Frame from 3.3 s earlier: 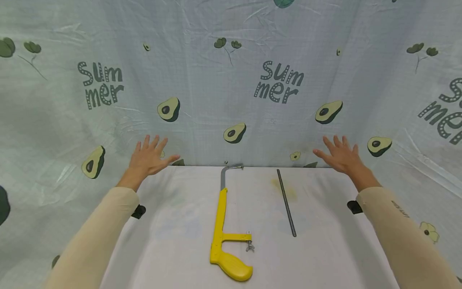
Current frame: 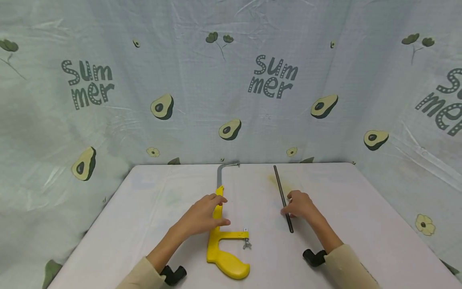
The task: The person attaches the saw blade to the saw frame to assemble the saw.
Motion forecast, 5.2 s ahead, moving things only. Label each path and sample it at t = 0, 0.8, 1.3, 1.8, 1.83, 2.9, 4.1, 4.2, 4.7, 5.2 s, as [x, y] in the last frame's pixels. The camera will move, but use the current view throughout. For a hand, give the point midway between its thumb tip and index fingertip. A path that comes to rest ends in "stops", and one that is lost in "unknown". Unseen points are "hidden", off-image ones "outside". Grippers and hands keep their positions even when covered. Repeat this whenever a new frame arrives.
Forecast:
thin dark metal saw blade: [283, 198] [282, 199] [281, 198] [277, 197] [276, 197] [257, 195] [246, 196] [246, 196] [246, 196] [242, 197]
left hand: [225, 213] [235, 231] [232, 239] stops
right hand: [282, 205] [281, 208] [279, 207] [276, 202] [276, 202] [256, 202] [245, 201] [245, 201] [245, 201] [242, 205]

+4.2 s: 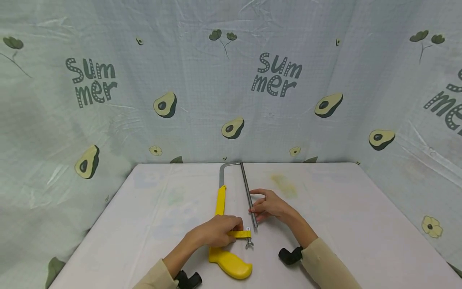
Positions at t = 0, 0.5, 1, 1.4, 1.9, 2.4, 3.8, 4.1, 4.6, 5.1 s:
right hand: [248, 200] [247, 200] [245, 204] [244, 204] [244, 205] [244, 205] [248, 218] [247, 225] [248, 237] [247, 244]

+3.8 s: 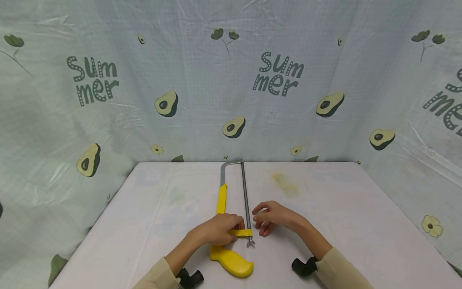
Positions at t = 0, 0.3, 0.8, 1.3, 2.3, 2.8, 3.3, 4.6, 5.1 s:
right hand: [249, 216] [249, 223] [250, 235] [249, 242] stops

